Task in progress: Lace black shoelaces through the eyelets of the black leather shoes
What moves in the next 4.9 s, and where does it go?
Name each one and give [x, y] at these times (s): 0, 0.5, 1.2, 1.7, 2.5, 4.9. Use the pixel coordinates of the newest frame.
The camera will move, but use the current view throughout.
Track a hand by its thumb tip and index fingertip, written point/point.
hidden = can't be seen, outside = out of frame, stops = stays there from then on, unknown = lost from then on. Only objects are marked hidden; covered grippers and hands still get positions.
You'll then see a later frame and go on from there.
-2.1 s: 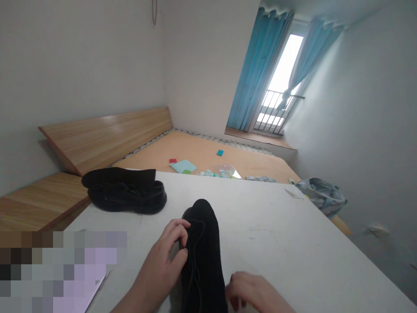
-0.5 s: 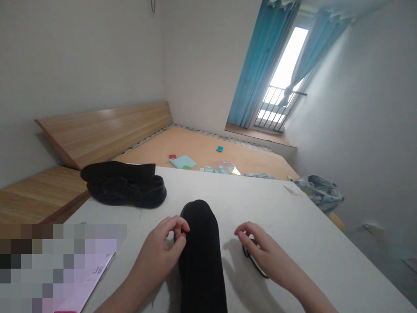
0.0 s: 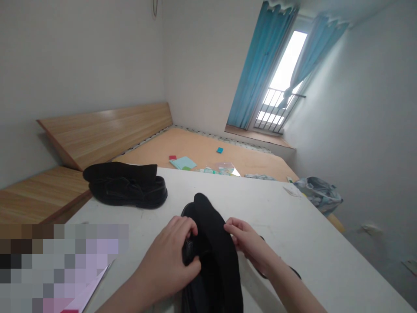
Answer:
black leather shoe: [194, 274] [203, 276] [204, 267] [204, 267] [202, 260] [202, 273]
black insole: [220, 250] [220, 250] [224, 295] [216, 293] [203, 279] hidden
left hand: [189, 255]/[195, 242] [204, 246]/[212, 240] [207, 221]/[215, 218] [192, 248]/[204, 242] [180, 254]/[202, 238] [183, 255]/[203, 241]
right hand: [223, 225]/[229, 230] [220, 266]/[223, 253] outside [236, 292]/[239, 299] outside/[203, 297] [222, 307]/[215, 295]

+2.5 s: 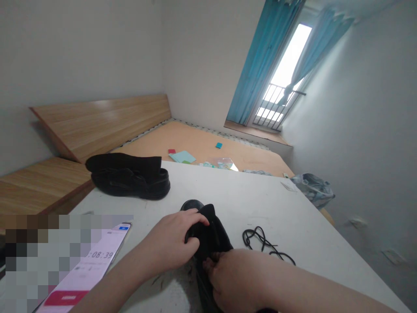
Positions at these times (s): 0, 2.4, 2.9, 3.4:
black leather shoe: [208, 245] [208, 257] [208, 259] [205, 260]
right hand: [219, 293]/[209, 278] [226, 286]/[219, 276] [218, 286]/[196, 251] unknown

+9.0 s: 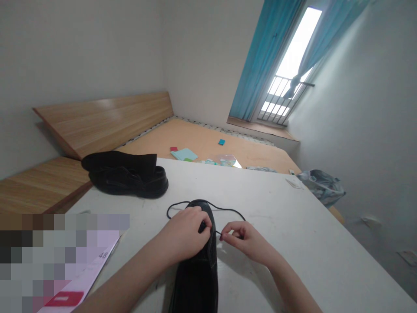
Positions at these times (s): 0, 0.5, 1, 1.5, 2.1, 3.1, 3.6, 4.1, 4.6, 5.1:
black leather shoe: [198, 261] [199, 264] [195, 260] [195, 260] [195, 260] [194, 250] stops
black shoelace: [205, 203] [207, 204] [209, 210] [184, 197] [181, 191] [180, 203] [189, 187] [205, 202] [194, 213] [190, 212]
left hand: [208, 226]/[210, 233] [211, 229]/[214, 235] [209, 203]/[220, 209] [188, 202]/[206, 173] [185, 201]/[196, 184] [180, 224]/[179, 239] [181, 197]/[189, 187] [174, 190]/[182, 193] [194, 209]/[200, 208] [191, 203]/[194, 204]
right hand: [219, 236]/[222, 244] [219, 231]/[219, 237] [222, 208]/[221, 223] [181, 217]/[183, 225] [186, 206]/[182, 211] [193, 229]/[187, 228] [201, 205]/[201, 212] [255, 170]/[252, 180] [202, 197]/[207, 209] [196, 206]/[188, 210]

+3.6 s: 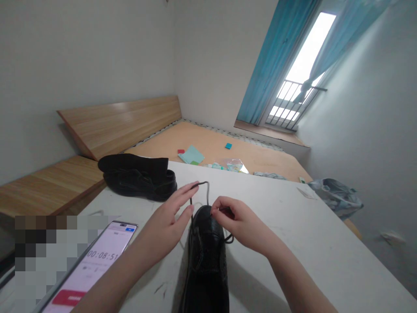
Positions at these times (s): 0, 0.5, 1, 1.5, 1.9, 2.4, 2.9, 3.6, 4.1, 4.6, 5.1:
black leather shoe: [207, 261] [207, 261] [207, 261] [207, 261] [207, 261] [211, 273] [211, 273] [218, 273] [213, 267] [215, 268] [213, 270]
black shoelace: [207, 198] [229, 219] [212, 228] [208, 227] [225, 240] [246, 254] [254, 244] [227, 203] [226, 224] [223, 236] [228, 244]
left hand: [193, 205]/[201, 194] [187, 198]/[195, 200] [207, 218]/[212, 217] [204, 212]/[207, 213] [199, 209]/[209, 207] [211, 256]/[218, 219] [218, 255]/[217, 227] [221, 231]/[224, 231] [162, 184]/[160, 198] [216, 241]/[219, 246] [220, 249]/[223, 251]
right hand: [213, 214]/[213, 221] [274, 183]/[271, 194] [216, 207]/[221, 220] [209, 216]/[201, 219] [232, 209]/[231, 231] [283, 254]/[293, 281] [265, 204]/[265, 241] [244, 169]/[237, 184] [281, 163]/[272, 166] [236, 254]/[237, 273] [236, 256]/[245, 273]

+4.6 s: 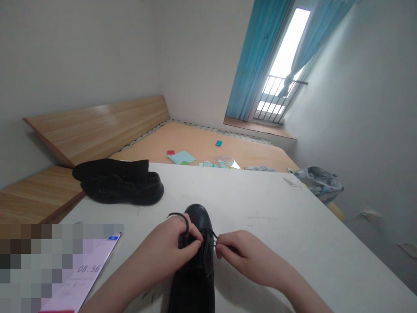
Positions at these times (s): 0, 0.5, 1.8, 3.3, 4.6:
black shoelace: [206, 233] [212, 240] [183, 230] [188, 232] [184, 241]
left hand: [198, 239]/[201, 243] [204, 246]/[207, 248] [171, 210]/[171, 227] [177, 222]/[177, 231] [173, 241]/[173, 249]
right hand: [220, 249]/[221, 267] [220, 250]/[228, 266] [178, 220]/[175, 223] [205, 217]/[196, 220] [190, 239]/[190, 244]

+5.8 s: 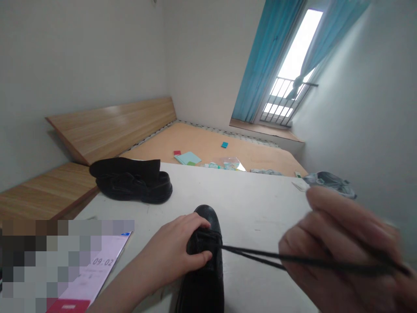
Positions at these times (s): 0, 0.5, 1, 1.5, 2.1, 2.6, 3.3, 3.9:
black shoelace: [251, 253] [229, 226] [205, 235] [221, 243] [219, 246] [213, 234] [195, 238] [212, 238]
left hand: [205, 253]/[210, 231] [218, 249]/[216, 259] [150, 177]/[146, 202] [209, 257]/[216, 256] [210, 253]/[216, 259] [203, 227]/[194, 245] [184, 243]/[183, 257] [190, 234]/[197, 238]
right hand: [367, 232]/[344, 256] [266, 179]/[266, 180] [249, 200]/[243, 208] [231, 254]/[230, 251] [227, 257]/[222, 253] [219, 230]/[214, 252] [204, 253]/[196, 255] [227, 231]/[232, 240]

